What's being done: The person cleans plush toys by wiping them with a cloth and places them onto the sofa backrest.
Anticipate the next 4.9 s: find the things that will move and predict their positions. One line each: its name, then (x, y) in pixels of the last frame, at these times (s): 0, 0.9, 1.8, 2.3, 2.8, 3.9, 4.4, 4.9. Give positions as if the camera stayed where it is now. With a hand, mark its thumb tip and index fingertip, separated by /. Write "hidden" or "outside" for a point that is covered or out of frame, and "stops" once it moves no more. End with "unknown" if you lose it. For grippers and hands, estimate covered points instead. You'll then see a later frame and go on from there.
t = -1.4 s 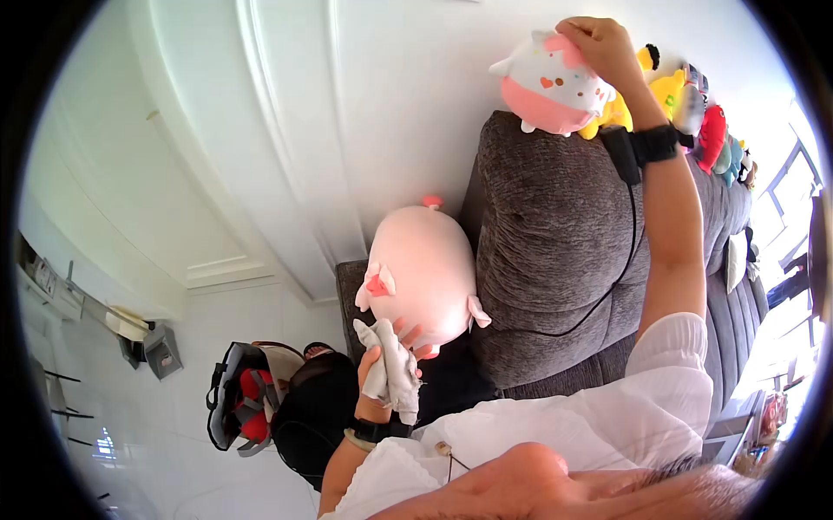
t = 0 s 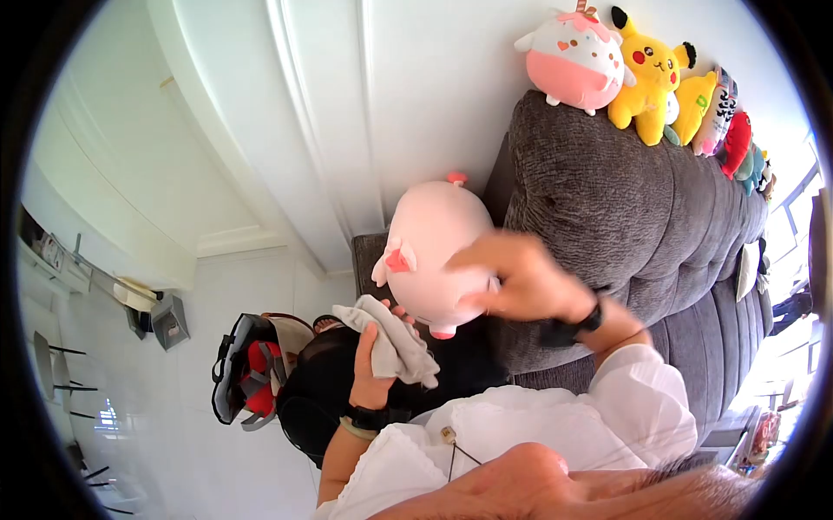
light grey cloth: (391, 342) (452, 232) (461, 324) (433, 353) (501, 346) (479, 348) (427, 338) (344, 278)
left hand: (368, 325)/(386, 303) (369, 327)/(393, 316) (367, 331)/(386, 321) (367, 331)/(386, 322) (366, 331)/(384, 321) (363, 334)/(381, 323) (375, 343)/(392, 319) (341, 269)/(329, 251)
right hand: (467, 303)/(457, 269) (460, 251)/(467, 220) (465, 342)/(468, 310) (443, 375)/(442, 345) (511, 328)/(494, 330) (488, 331)/(474, 338) (433, 352)/(429, 327) (438, 348)/(429, 337)

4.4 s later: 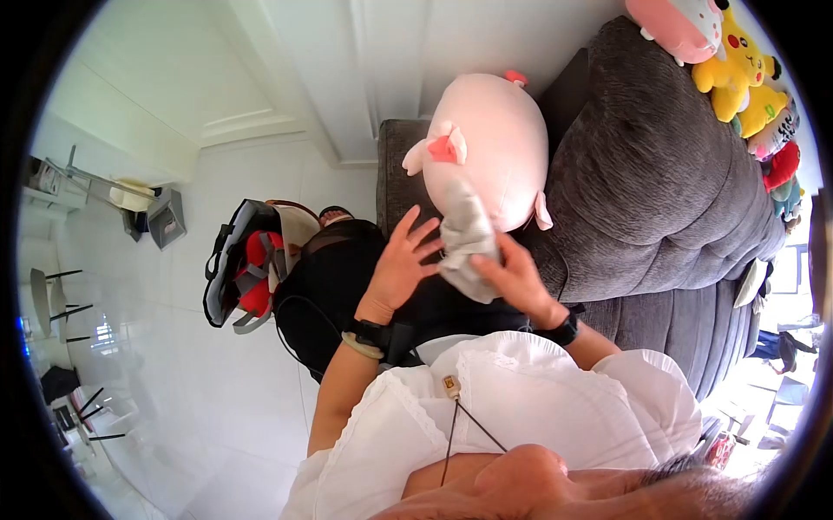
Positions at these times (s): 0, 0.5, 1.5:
light grey cloth: (467, 243) (372, 162) (385, 178)
left hand: (407, 240)/(426, 215) (370, 152)/(358, 130) (378, 187)/(375, 168)
right hand: (474, 261)/(470, 230) (476, 256)/(466, 242) (454, 261)/(446, 233)

